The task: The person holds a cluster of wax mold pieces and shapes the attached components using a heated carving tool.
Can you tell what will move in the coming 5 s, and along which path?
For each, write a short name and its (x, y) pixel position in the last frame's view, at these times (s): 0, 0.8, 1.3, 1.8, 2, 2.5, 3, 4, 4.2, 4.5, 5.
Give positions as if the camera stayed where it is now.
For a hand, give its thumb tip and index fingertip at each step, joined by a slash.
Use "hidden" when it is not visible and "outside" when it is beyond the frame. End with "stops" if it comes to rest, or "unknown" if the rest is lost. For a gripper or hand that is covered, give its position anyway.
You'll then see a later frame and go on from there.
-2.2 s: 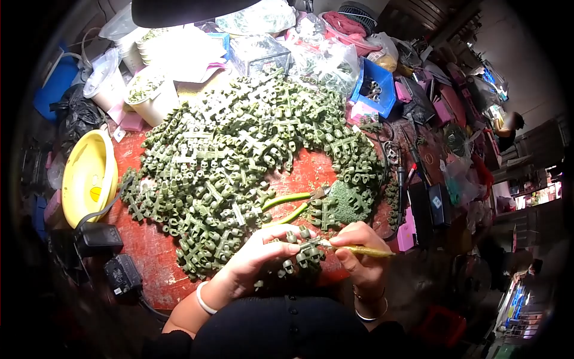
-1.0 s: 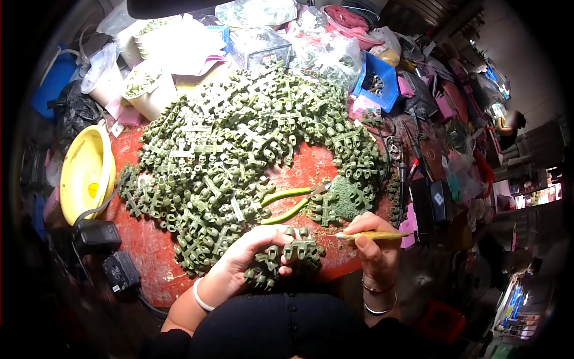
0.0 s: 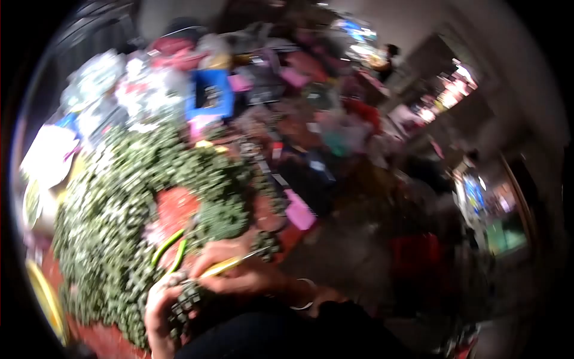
green wax mold cluster: (187, 301) (192, 297) (185, 296) (180, 296) (182, 295) (186, 293) (189, 291) (187, 293) (187, 292) (191, 292) (184, 289)
yellow-handled carving tool: (222, 267) (231, 256) (226, 263) (225, 270) (222, 274) (221, 265) (226, 272) (219, 263) (219, 265) (221, 266) (226, 285)
left hand: (174, 291)/(177, 282) (164, 285)/(172, 277) (165, 285)/(180, 262) (166, 288)/(179, 266) (169, 287)/(181, 267) (182, 292)/(185, 271) (186, 291)/(185, 269) (190, 299)/(187, 271) (189, 298)/(186, 270) (189, 298)/(187, 269) (180, 283)/(172, 260)
right hand: (210, 282)/(202, 276) (212, 271)/(208, 265) (205, 268)/(203, 262) (199, 279)/(197, 272) (199, 278)/(198, 270) (202, 278)/(199, 266) (202, 279)/(198, 266) (213, 272)/(206, 263) (211, 273)/(204, 264) (214, 271)/(205, 262) (203, 284)/(196, 271)

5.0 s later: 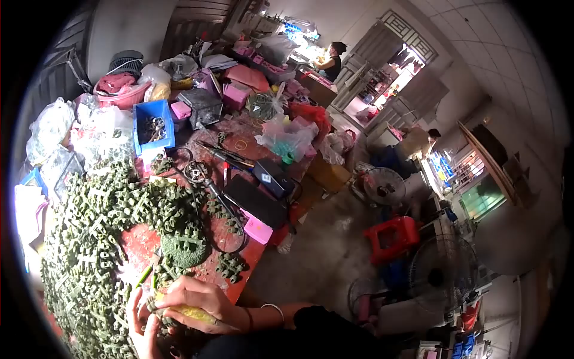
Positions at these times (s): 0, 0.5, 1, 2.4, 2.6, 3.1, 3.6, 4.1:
green wax mold cluster: (161, 321) (173, 345) (157, 331) (150, 325) (151, 327) (154, 325) (165, 324) (170, 323)
yellow-handled carving tool: (190, 311) (186, 329) (190, 307) (182, 315) (180, 316) (187, 297) (191, 288) (176, 290)
left hand: (155, 316)/(145, 296) (157, 323)/(159, 313) (124, 316)/(153, 300) (135, 321)/(148, 293) (129, 318)/(150, 292) (120, 311)/(151, 291) (129, 316)/(148, 298) (187, 332)/(157, 300)
right hand: (171, 314)/(160, 303) (173, 337)/(154, 326) (178, 314)/(160, 305) (166, 316)/(157, 303) (167, 314)/(155, 303) (173, 301)/(164, 290) (172, 295)/(162, 283) (163, 300)/(157, 290)

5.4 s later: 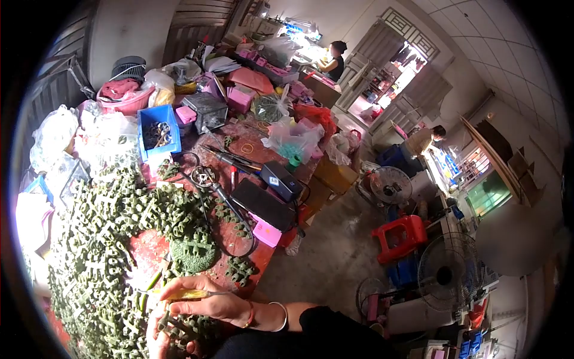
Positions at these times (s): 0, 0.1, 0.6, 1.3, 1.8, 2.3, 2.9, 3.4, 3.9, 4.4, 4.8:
green wax mold cluster: (181, 329) (181, 330) (175, 327) (171, 328) (173, 328) (165, 326) (170, 327) (162, 327) stops
yellow-handled carving tool: (187, 294) (186, 295) (186, 286) (189, 302) (198, 305) (196, 292) (194, 303) (201, 318) (199, 320) (198, 320) (195, 325)
left hand: (170, 327)/(172, 319) (169, 327)/(173, 319) (163, 328)/(171, 325) (148, 329)/(142, 300) (152, 330)/(152, 311) (142, 328)/(152, 296) (144, 327)/(156, 308) (144, 325)/(156, 321) (151, 324)/(158, 318) (155, 325)/(158, 317) (157, 325)/(159, 320)
right hand: (173, 310)/(162, 299) (173, 310)/(161, 299) (177, 296)/(161, 278) (176, 311)/(162, 299) (182, 312)/(168, 305) (184, 301)/(178, 289) (182, 316)/(169, 298) (188, 329)/(171, 315) (187, 330)/(169, 316) (185, 330)/(174, 319) (186, 334)/(174, 321)

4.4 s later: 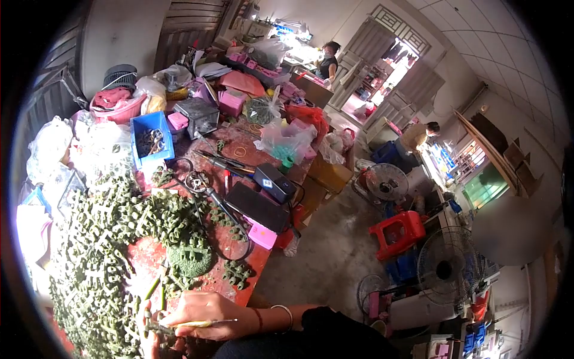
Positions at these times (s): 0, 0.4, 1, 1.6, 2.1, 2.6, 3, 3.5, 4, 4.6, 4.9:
green wax mold cluster: (163, 332) (163, 332) (164, 332) (163, 332) (162, 332) (164, 333) (163, 332) (158, 330) (178, 334) (156, 336) (159, 334)
yellow-handled carving tool: (196, 324) (193, 328) (193, 328) (193, 329) (191, 327) (196, 315) (198, 315) (198, 319) (202, 301) (178, 321) (179, 319)
left hand: (156, 331)/(159, 322) (157, 331)/(159, 325) (152, 330)/(155, 320) (151, 328)/(153, 315) (148, 328)/(149, 313) (146, 329)/(144, 310) (155, 327)/(150, 314) (162, 332)/(142, 314) (140, 328)/(152, 314) (138, 329)/(144, 303) (141, 330)/(148, 302)
right hand: (184, 334)/(172, 324) (185, 338)/(173, 325) (183, 335)/(164, 320) (186, 336)/(174, 325) (183, 335)/(174, 324) (181, 328)/(173, 319) (182, 327)/(175, 319) (184, 330)/(176, 324) (187, 315)/(176, 299) (169, 331)/(157, 317) (169, 331)/(165, 316)

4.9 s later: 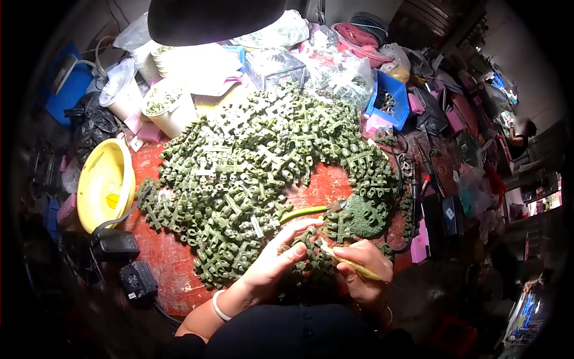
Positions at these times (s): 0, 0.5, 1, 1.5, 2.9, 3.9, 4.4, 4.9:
green wax mold cluster: (311, 258) (307, 258) (303, 255) (306, 259) (302, 253) (295, 259) (303, 270) (309, 258)
yellow-handled carving tool: (355, 265) (352, 272) (363, 273) (365, 250) (362, 270) (353, 276) (329, 249) (350, 242)
left hand: (307, 245)/(321, 224) (303, 244)/(315, 217) (290, 232)/(305, 212) (301, 243)/(305, 214) (285, 235)/(301, 212) (281, 219)/(312, 218) (297, 233)/(322, 259) (316, 259)/(318, 243)
right hand: (336, 267)/(339, 251) (332, 274)/(334, 259) (346, 274)/(345, 259) (351, 243)/(345, 240) (359, 272)/(349, 257) (334, 275)/(328, 252) (318, 256)/(317, 236) (332, 248)/(340, 225)

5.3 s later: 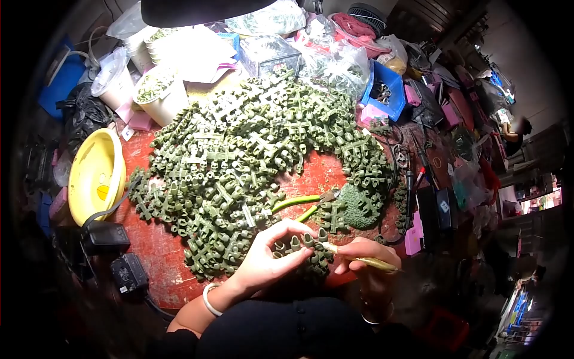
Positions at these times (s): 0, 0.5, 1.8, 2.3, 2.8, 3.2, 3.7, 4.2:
yellow-handled carving tool: (366, 260) (358, 259) (360, 264) (373, 248) (358, 236) (345, 232) (350, 231) (360, 244)
left hand: (311, 253)/(313, 238) (307, 251)/(311, 231) (308, 252)/(314, 234) (296, 241)/(307, 229) (302, 237)/(303, 222) (304, 252)/(311, 227) stops
right hand: (349, 265)/(342, 249) (337, 265)/(340, 250) (336, 268)/(338, 251) (367, 248)/(353, 238) (346, 240)/(353, 224) (331, 238)/(337, 218) (340, 235)/(346, 216) (349, 243)/(342, 234)

